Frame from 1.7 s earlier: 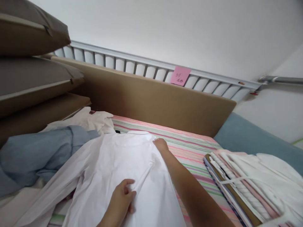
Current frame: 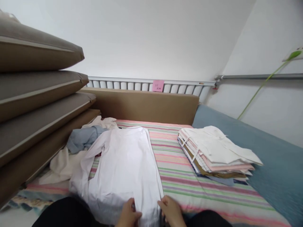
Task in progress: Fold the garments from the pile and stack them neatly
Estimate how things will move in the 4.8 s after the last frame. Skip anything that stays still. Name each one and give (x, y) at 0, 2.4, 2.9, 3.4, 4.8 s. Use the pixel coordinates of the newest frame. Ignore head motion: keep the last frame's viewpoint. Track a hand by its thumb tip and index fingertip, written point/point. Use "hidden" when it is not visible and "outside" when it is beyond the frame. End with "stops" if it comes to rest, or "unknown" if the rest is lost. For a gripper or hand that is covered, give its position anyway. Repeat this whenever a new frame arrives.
white long-sleeved shirt: (127, 170) (127, 167) (125, 168) (124, 166) (134, 166)
left hand: (141, 214)/(138, 204) (93, 190)/(93, 177) (78, 185)/(75, 184) (84, 167)/(85, 168) (125, 210)/(128, 189)

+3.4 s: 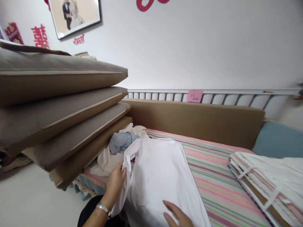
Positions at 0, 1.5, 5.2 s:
white long-sleeved shirt: (161, 180) (171, 183) (174, 174)
left hand: (125, 168)/(125, 169) outside/(163, 209) unknown
right hand: (167, 212)/(163, 201) (164, 113)/(163, 115) (202, 170)/(206, 166)

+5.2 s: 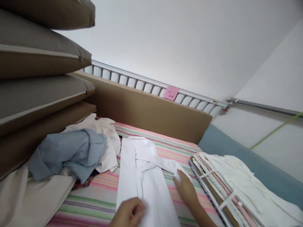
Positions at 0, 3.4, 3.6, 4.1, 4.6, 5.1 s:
white long-sleeved shirt: (143, 180) (149, 203) (149, 203) (146, 198) (146, 195) (143, 178)
right hand: (175, 177)/(178, 170) outside (164, 205)/(163, 206) (156, 198)/(152, 190) (166, 194)/(163, 187) (141, 197)/(142, 181)

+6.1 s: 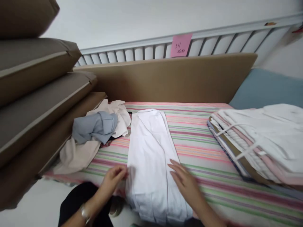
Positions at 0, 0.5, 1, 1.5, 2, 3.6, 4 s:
white long-sleeved shirt: (152, 164) (153, 171) (155, 182) (157, 218) (156, 211) (155, 177) (153, 174)
left hand: (127, 169)/(128, 172) (141, 226)/(143, 207) outside/(148, 226) outside outside (131, 218)/(135, 213) (136, 223)/(138, 219)

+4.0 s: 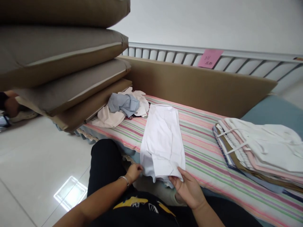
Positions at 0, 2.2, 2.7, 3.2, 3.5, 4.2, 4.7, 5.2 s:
white long-sleeved shirt: (163, 142) hidden (170, 140) (163, 136) (162, 134) stops

